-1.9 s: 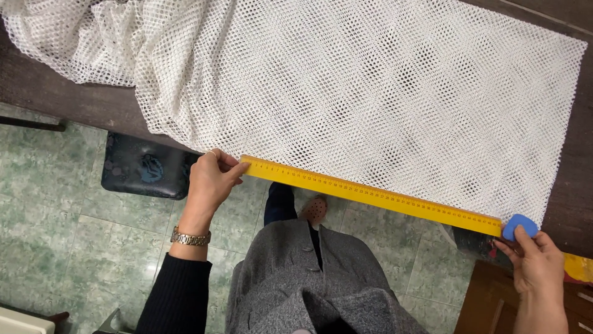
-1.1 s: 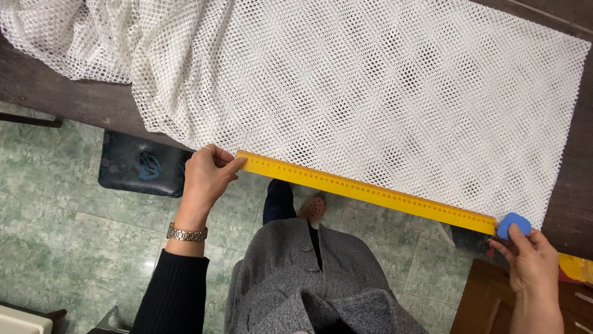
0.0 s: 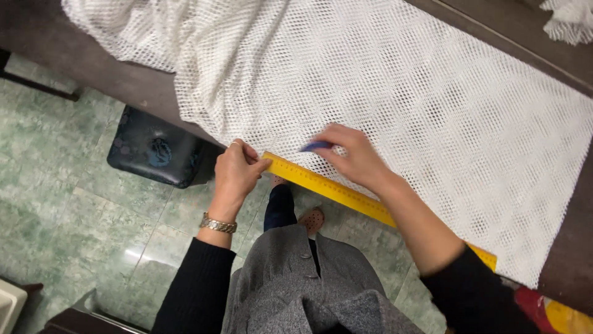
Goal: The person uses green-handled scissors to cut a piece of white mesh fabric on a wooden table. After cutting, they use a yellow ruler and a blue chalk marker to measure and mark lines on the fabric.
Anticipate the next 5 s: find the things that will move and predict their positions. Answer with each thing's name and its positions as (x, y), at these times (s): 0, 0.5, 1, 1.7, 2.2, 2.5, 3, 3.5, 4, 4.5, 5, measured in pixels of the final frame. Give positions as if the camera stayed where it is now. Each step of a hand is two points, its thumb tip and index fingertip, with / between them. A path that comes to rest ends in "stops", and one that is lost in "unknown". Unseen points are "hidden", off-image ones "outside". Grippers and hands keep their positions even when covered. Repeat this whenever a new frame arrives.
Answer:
yellow ruler: (378, 212) (369, 210) (366, 206) (366, 150) (313, 108) (302, 92) (307, 92) (309, 83) stops
blue tailor's chalk: (317, 146) (256, 150) (281, 124) (387, 143) (314, 77) outside outside outside outside outside outside
left hand: (269, 164)/(253, 160) (267, 162)/(247, 157) (268, 163)/(247, 160) (224, 150)/(211, 153) (248, 185)/(238, 158) (272, 178)/(256, 159) (290, 171)/(271, 157) (280, 176)/(269, 166) (277, 172)/(269, 160) (278, 174)/(273, 155) (279, 174)/(274, 155)
right hand: (313, 150)/(307, 147) (262, 148)/(258, 148) (286, 126)/(282, 123) (384, 150)/(382, 152) (312, 86)/(318, 87) outside outside outside outside stops

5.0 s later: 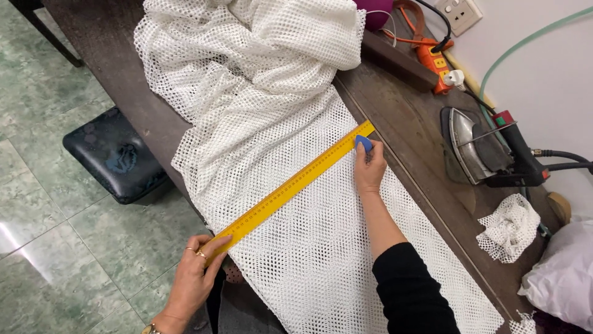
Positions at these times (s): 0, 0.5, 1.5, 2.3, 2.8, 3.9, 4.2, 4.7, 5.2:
blue tailor's chalk: (363, 143) (361, 143) (379, 122) (381, 122) (292, 150) (284, 181) (317, 155) (308, 163) (351, 132)
left hand: (223, 256)/(229, 237) (233, 252)/(236, 233) (278, 222)/(286, 199) (275, 224)/(288, 197) (284, 223)/(289, 202) (282, 226)/(286, 204) (289, 218)/(290, 204) (308, 205)/(307, 194) (319, 197)/(316, 188)
right hand: (360, 145)/(364, 147) (358, 144)/(362, 147) (376, 119)/(381, 121) (379, 119)/(380, 125) (291, 155)/(291, 149) (288, 182)/(283, 182) (322, 158)/(314, 155) (315, 165)/(305, 165) (355, 134)/(351, 133)

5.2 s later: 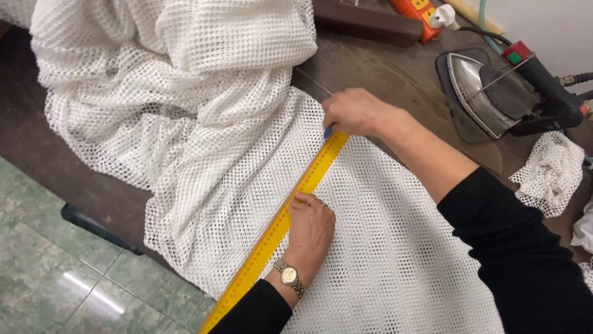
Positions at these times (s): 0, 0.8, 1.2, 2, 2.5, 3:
yellow ruler: (284, 215) (291, 210) (307, 185) (299, 191) (402, 308) outside
blue tailor's chalk: (328, 131) (331, 129) (387, 101) (447, 144) stops
left hand: (314, 215)/(309, 203) (324, 199)/(324, 174) (309, 196)/(311, 171) (287, 225)/(272, 211) (352, 285)/(343, 280) (391, 329)/(400, 328)
right hand: (334, 131)/(330, 130) (336, 126)/(332, 133) (384, 106)/(390, 104) (435, 221)/(431, 210) (406, 328)/(419, 301) outside

